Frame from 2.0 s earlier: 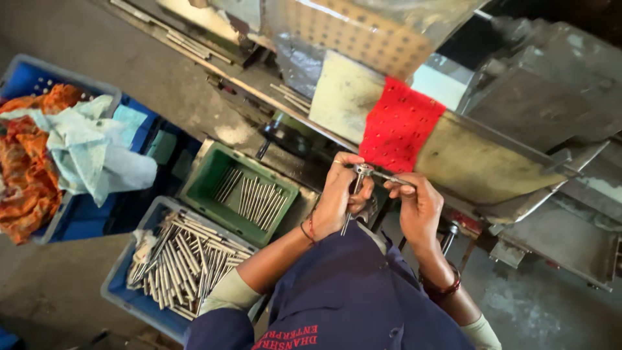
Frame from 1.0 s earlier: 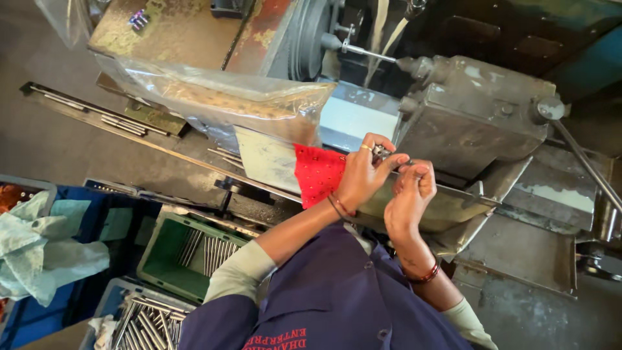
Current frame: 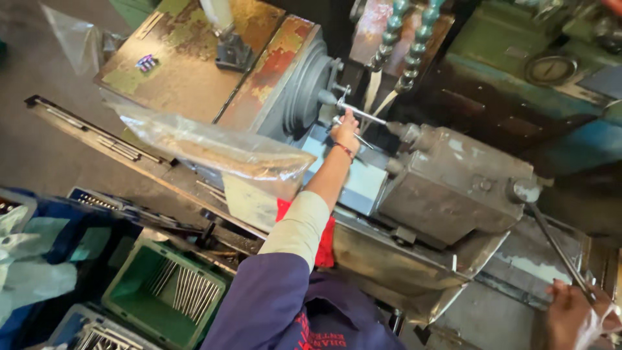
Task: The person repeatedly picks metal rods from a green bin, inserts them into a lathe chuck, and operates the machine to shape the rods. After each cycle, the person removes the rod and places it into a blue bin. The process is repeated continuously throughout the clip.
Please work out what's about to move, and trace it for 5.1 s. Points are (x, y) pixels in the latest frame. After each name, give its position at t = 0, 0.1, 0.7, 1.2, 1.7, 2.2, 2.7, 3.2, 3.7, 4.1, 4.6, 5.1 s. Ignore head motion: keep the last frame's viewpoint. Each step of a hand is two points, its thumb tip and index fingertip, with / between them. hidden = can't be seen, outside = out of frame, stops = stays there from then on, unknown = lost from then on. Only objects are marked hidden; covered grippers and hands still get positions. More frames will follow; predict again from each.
steel rod: (356, 137) (356, 128) (355, 135) (363, 116) (357, 117) (363, 114) (365, 113) (362, 114) (362, 114) (362, 114) (362, 114) hidden
steel rod: (365, 115) (366, 115) (362, 123) (360, 129) (358, 132) (360, 129) (359, 129) (359, 129) (380, 148) (324, 201) (252, 270) hidden
small metal lathe dog clamp: (337, 121) (338, 114) (338, 115) (344, 104) (341, 104) (341, 104) (342, 104) (340, 104) (340, 104) (340, 104) (340, 104) hidden
small metal lathe dog clamp: (341, 102) (342, 101) (341, 110) (339, 117) (336, 119) (336, 116) (335, 117) (333, 117) (374, 115) (316, 184) (240, 274) (224, 304)
small metal tightening key: hidden hidden hidden hidden hidden hidden hidden hidden hidden hidden (329, 315) (234, 312)
long steel tailstock lever: (562, 253) (558, 246) (550, 240) (547, 232) (547, 233) (540, 240) (545, 240) (553, 246) (553, 246) (553, 246) hidden hidden
left hand: (350, 98)/(349, 106) (353, 96)/(350, 100) (346, 99)/(349, 103) (345, 97)/(347, 96) (344, 100)/(345, 101) (344, 98)/(346, 99) (346, 99)/(347, 99) (344, 102)/(347, 100) (381, 117)/(382, 107) (282, 268)/(284, 248) (239, 285)/(231, 274) (207, 331)/(199, 319)
right hand: (559, 280)/(552, 286) (555, 273)/(550, 284) (548, 266)/(540, 278) (552, 258)/(544, 267) (549, 252)/(542, 263) (539, 270)/(536, 283) (545, 273)/(546, 288) (586, 301)/(570, 300) (427, 331)/(418, 329) (422, 340)/(416, 336) (342, 307)/(335, 302) (241, 309)/(233, 315)

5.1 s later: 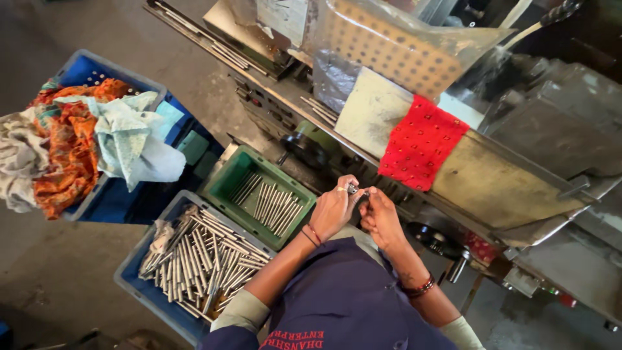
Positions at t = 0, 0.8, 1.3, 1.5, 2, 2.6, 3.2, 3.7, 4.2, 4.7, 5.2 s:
steel rod: hidden hidden (323, 195) (328, 217) (269, 195) stops
steel rod: hidden hidden hidden hidden hidden hidden (301, 186) (305, 212) (298, 207) (301, 222) (301, 224)
small metal lathe dog clamp: (352, 188) (324, 186) (304, 190) (304, 184) (342, 187) (341, 194) (318, 173) (321, 184) (318, 199) (304, 188) (306, 190)
small metal tightening key: (367, 192) (338, 190) (320, 192) (323, 185) (362, 190) (358, 196) (342, 176) (348, 195) (335, 195) (328, 191) (328, 196)
left hand: (361, 191)/(353, 180) (328, 187)/(320, 181) (311, 185)/(314, 193) (317, 186)/(320, 199) (224, 218)/(226, 212) (197, 227)/(201, 221) (295, 183)/(304, 167) (310, 185)/(317, 177) (307, 202)/(304, 191) (302, 194)/(303, 183) (306, 197)/(307, 188)
right hand: (375, 189)/(365, 194) (343, 184)/(343, 194) (314, 191)/(320, 187) (317, 182)/(324, 179) (356, 185)/(361, 188) (355, 192)/(360, 194) (339, 177)/(346, 174) (346, 195)/(357, 188) (347, 187)/(338, 202) (333, 190)/(332, 191) (331, 196)/(336, 195)

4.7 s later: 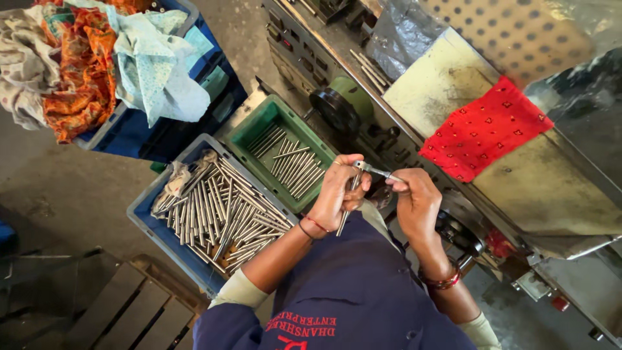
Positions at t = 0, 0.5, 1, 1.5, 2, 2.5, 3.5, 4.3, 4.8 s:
steel rod: (349, 202) (351, 206) (415, 191) (491, 161) (575, 109) (551, 90) stops
small metal lathe dog clamp: (362, 166) (366, 171) (419, 184) (495, 153) (586, 61) (544, 57) (536, 59) stops
small metal tightening key: (391, 176) (392, 183) (449, 204) (523, 171) hidden hidden hidden hidden hidden
left hand: (356, 172)/(358, 159) (363, 178)/(365, 167) (444, 194)/(430, 184) (520, 156)/(506, 154) (611, 60)/(600, 67) (574, 45)/(571, 49) stops
right hand: (397, 177)/(395, 177) (395, 184)/(403, 185) (456, 200)/(456, 203) (534, 172)/(527, 174) outside outside outside/(621, 147) stops

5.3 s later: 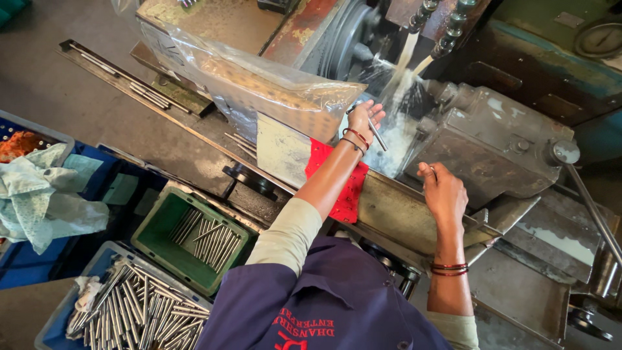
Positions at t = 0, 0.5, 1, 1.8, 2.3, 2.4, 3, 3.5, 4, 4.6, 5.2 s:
steel rod: (398, 71) (398, 71) (398, 71) (398, 71) (402, 72) (399, 76) (396, 88) (393, 97) (391, 96) (395, 85) (395, 85)
steel rod: (373, 131) (373, 131) (388, 111) (384, 105) (394, 82) (390, 88) (388, 110) (398, 84) (397, 81) (402, 70) (401, 70)
small metal lathe dog clamp: hidden (377, 59) (377, 59) (377, 59) (380, 60) (378, 63) (369, 86) (372, 85) (369, 83) (370, 76) (369, 76)
small metal lathe dog clamp: (351, 110) (351, 111) (372, 84) (371, 82) (372, 69) (370, 73) (377, 71) (382, 70) (379, 67) (378, 58) (378, 58)
long steel tailstock lever: (596, 215) (596, 215) (595, 202) (597, 205) (592, 209) (586, 213) (576, 210) (580, 211) (582, 210) (585, 203) (590, 202)
left hand: (370, 97)/(375, 94) (370, 96)/(375, 94) (386, 69)/(391, 68) (385, 67)/(390, 65) (401, 47)/(394, 50) (398, 51)/(389, 52) (380, 63)/(384, 64) (387, 59)/(387, 61) (383, 56)/(384, 56) (382, 46)/(383, 45) (383, 46)/(384, 44)
right hand: (422, 164)/(424, 175) (433, 165)/(431, 170) (611, 239)/(599, 244) (587, 229)/(574, 240) (582, 229)/(572, 241) (575, 233)/(566, 247) (567, 234)/(557, 244) (569, 238)/(561, 247) (572, 237)/(564, 246) (571, 234)/(571, 246) (582, 232)/(578, 243)

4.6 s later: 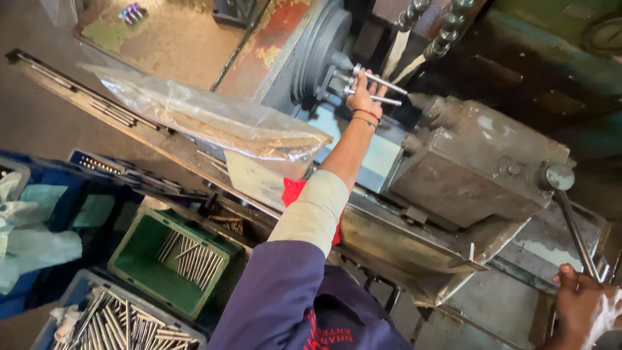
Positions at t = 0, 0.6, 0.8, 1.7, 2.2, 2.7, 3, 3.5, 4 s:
steel rod: (377, 98) (377, 98) (377, 98) hidden hidden (191, 306) (191, 295) (191, 280) (191, 268)
small metal lathe dog clamp: (349, 90) (348, 90) (347, 92) (347, 208) (239, 262) (206, 282) (201, 272) (212, 259) (229, 254)
small metal tightening key: hidden hidden hidden hidden (288, 297) (224, 290) (218, 278) (224, 267) (242, 271)
long steel tailstock lever: (577, 235) (583, 234) (589, 244) (589, 244) hidden hidden hidden hidden hidden
left hand: (359, 61)/(361, 58) (360, 61)/(362, 58) (357, 71)/(358, 66) (340, 221)/(357, 196) (241, 275)/(237, 264) (193, 307)/(190, 293) (185, 297)/(181, 281) (201, 267)/(203, 259) (192, 273)/(189, 260)
right hand: (561, 267)/(560, 277) (572, 265)/(568, 274) (602, 305)/(589, 296) (432, 322)/(422, 313) (287, 268)/(279, 269) (229, 281)/(226, 294) (224, 273)/(220, 285) (226, 266)/(231, 267) (230, 269)/(242, 264)

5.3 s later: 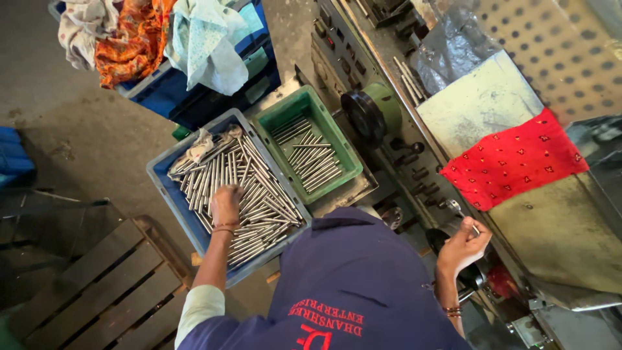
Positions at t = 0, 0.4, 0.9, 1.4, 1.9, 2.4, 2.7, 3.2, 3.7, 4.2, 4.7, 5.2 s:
steel rod: hidden hidden (251, 175) (407, 215) (421, 218) (438, 212) (436, 210) (423, 216) (443, 188) (421, 164) (409, 210) (440, 194)
small metal lathe dog clamp: (454, 206) (448, 203) (461, 191) (463, 169) (459, 191) (455, 198) (454, 195) (450, 191) (441, 187) (427, 159) (438, 178) (444, 190)
small metal tightening key: (472, 227) (467, 221) (483, 213) (492, 196) (483, 219) (479, 225) (478, 222) (476, 214) (459, 198) (458, 183) (465, 197) (470, 211)
left hand: (242, 187)/(241, 186) (250, 182)/(250, 185) (264, 168)/(260, 157) (444, 179)/(462, 165) (449, 188)/(460, 180) (442, 196)/(455, 186) (441, 192)/(455, 183) (437, 188)/(447, 179) (457, 203)/(454, 178) (449, 168)/(437, 163) (458, 180)/(446, 182) (469, 198)/(455, 190)
right hand: (469, 218)/(471, 223) (463, 213)/(465, 217) (480, 206)/(481, 209) (493, 192)/(493, 191) (483, 217)/(488, 212) (477, 225)/(488, 220) (476, 221)/(487, 217) (480, 214)/(484, 209) (477, 202)/(454, 204) (476, 193)/(457, 197) (472, 203)/(473, 202) (473, 210)/(479, 214)

